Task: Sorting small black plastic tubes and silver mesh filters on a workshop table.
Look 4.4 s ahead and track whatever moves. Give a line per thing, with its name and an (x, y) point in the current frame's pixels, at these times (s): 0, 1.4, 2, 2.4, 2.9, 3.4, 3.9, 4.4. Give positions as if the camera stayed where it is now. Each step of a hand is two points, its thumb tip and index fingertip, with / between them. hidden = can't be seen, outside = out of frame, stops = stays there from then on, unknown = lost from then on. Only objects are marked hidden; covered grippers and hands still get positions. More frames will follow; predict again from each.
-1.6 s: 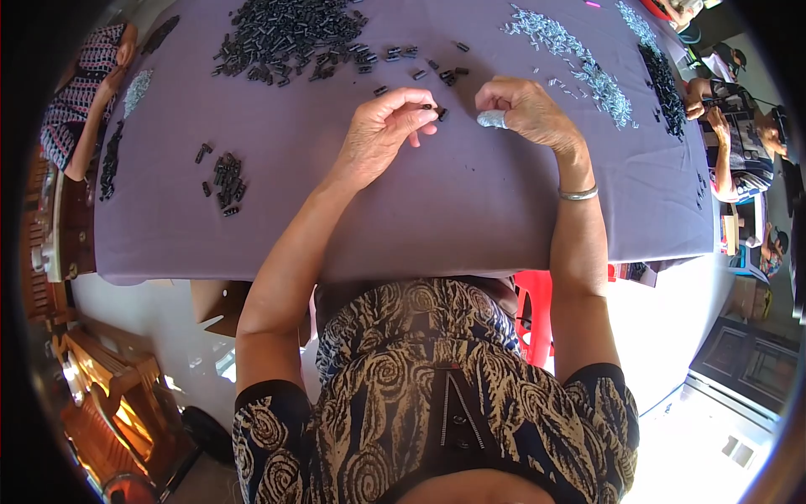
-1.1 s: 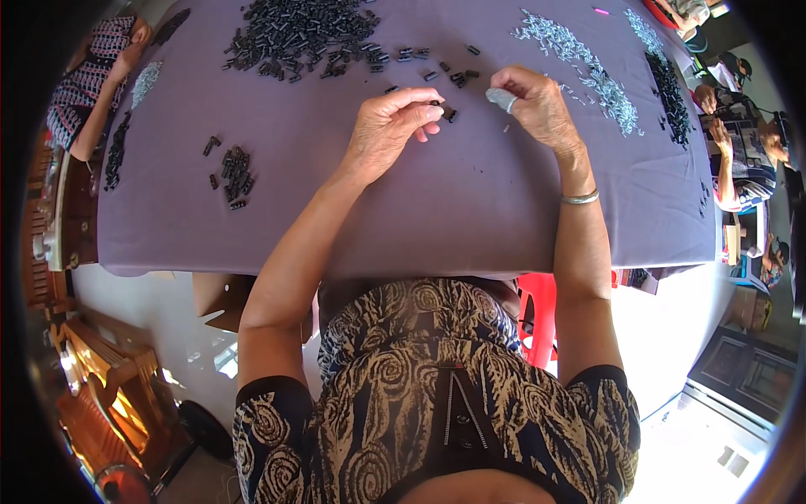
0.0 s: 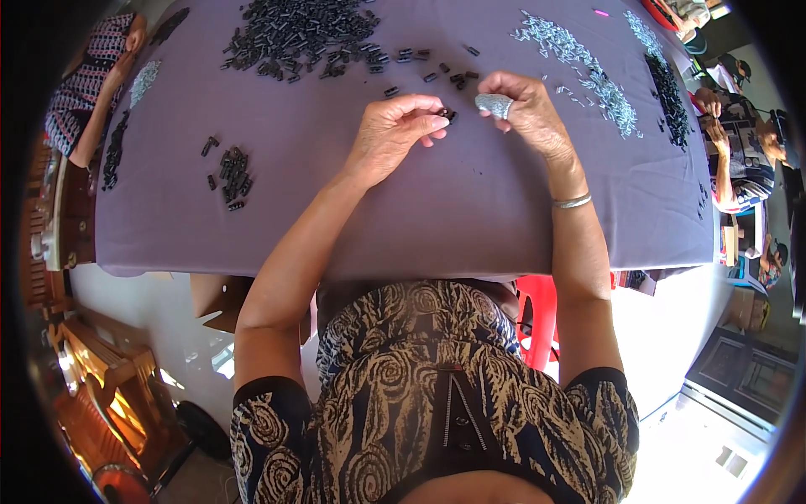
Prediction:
small black plastic tube: (442, 113) (390, 71) (413, 90) (407, 84) (420, 93) (440, 104) stops
left hand: (440, 120)/(443, 107) (387, 79)/(389, 67) (407, 95)/(409, 84) (402, 89)/(405, 78) (415, 100)/(417, 88) (432, 110)/(434, 99) stops
right hand: (485, 100)/(483, 99) (492, 83)/(488, 75) (470, 117)/(456, 109) (442, 106)/(437, 95) (440, 98)/(443, 97) (454, 97)/(447, 90) stops

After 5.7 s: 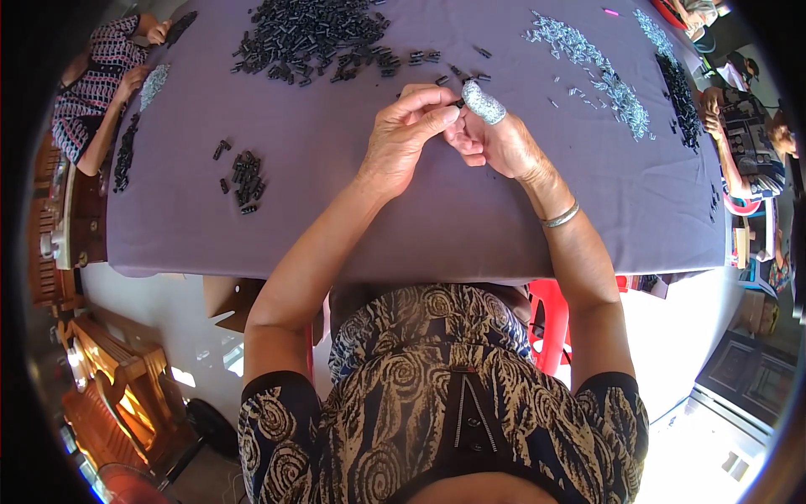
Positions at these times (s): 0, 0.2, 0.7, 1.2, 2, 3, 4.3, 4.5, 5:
small black plastic tube: (457, 103) (460, 109) hidden hidden (315, 140) (278, 163) stops
small black plastic tube: (460, 122) (460, 122) (460, 122) (460, 122) (460, 122) (460, 122) (463, 126) (462, 122) (448, 109)
left hand: (450, 115)/(453, 100) (453, 118)/(458, 103) (461, 124)/(471, 101) (461, 121)/(470, 104) (315, 149)/(310, 136) (407, 105)/(410, 95) (459, 131)/(467, 118) (458, 128)/(466, 118) (444, 115)/(446, 102)
right hand: (471, 87)/(451, 131) (473, 89)/(461, 128) (477, 100)/(470, 148) (482, 96)/(439, 144) (509, 66)/(506, 108) (518, 90)/(521, 87) (489, 108)/(482, 104) stops

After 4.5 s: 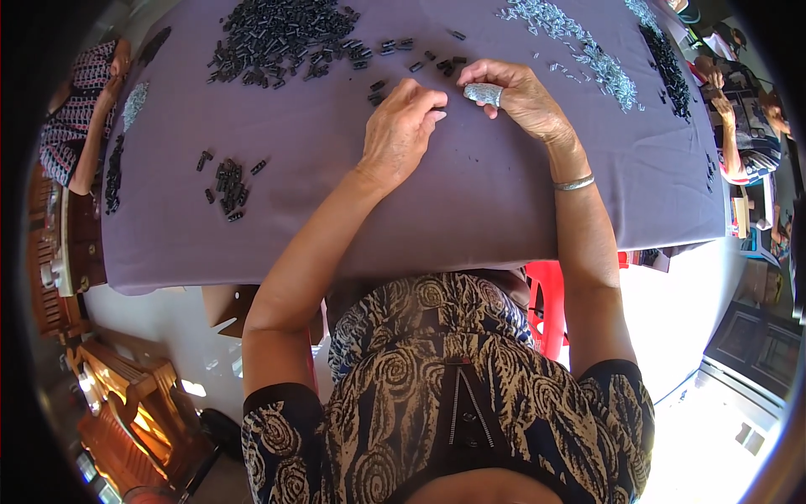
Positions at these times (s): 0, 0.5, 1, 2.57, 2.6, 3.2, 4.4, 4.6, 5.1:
small black plastic tube: (440, 108) (423, 97) (432, 102) (332, 53) (333, 54) (341, 57) (415, 92) (414, 92) (415, 85)
left hand: (436, 115)/(443, 103) (419, 102)/(420, 89) (423, 103)/(429, 94) (336, 59)/(328, 50) (337, 59)/(329, 50) (345, 62)/(338, 52) (418, 101)/(419, 88) (419, 100)/(418, 86) (417, 95)/(416, 81)
right hand: (470, 89)/(463, 86) (464, 90)/(458, 84) (450, 101)/(445, 94) (394, 85)/(385, 84) (393, 86)/(386, 84) (380, 99)/(385, 91) (423, 81)/(416, 79) (421, 80)/(413, 78) (436, 38)/(425, 75)

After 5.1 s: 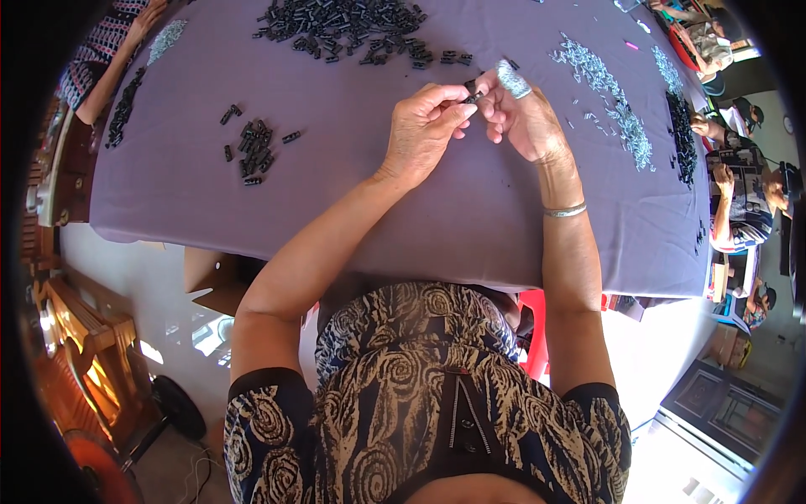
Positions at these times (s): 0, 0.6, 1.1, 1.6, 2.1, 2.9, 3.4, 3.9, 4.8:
small black plastic tube: (470, 100) (473, 97) (467, 98) (461, 100) (388, 110) (291, 137) stops
left hand: (471, 109)/(472, 96) (473, 105)/(473, 89) (466, 89)/(486, 89) (458, 83)/(471, 85) (385, 101)/(385, 87) (396, 97)/(404, 87) (412, 89)/(420, 79) (426, 96)/(429, 85) (428, 96)/(437, 81)
right hand: (507, 64)/(483, 93) (488, 74)/(469, 109) (480, 82)/(476, 126) (479, 77)/(475, 120) (487, 69)/(463, 114) (548, 58)/(540, 99) (529, 67)/(523, 87) (494, 83)/(492, 76) (511, 78)/(513, 72)

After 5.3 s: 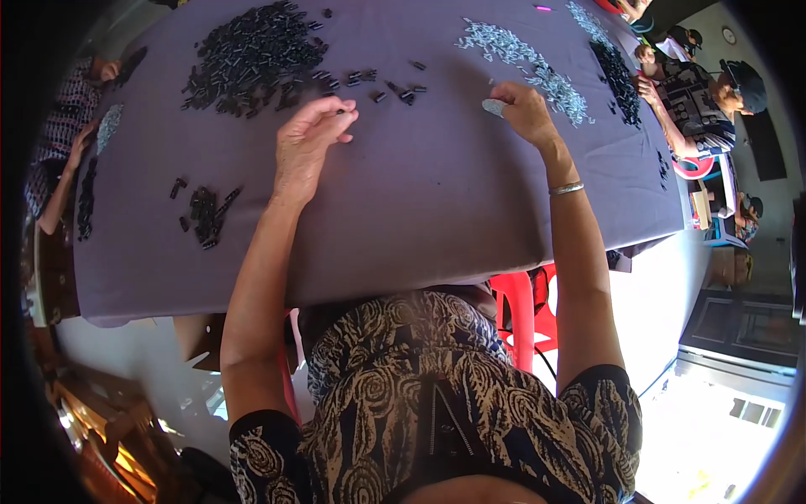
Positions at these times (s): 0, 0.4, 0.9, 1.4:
small black plastic tube: (341, 112) (352, 112) (360, 112) (359, 113)
right hand: (492, 102)/(495, 98) (496, 104)/(496, 102) (431, 92)/(423, 90) (367, 99)/(367, 102)

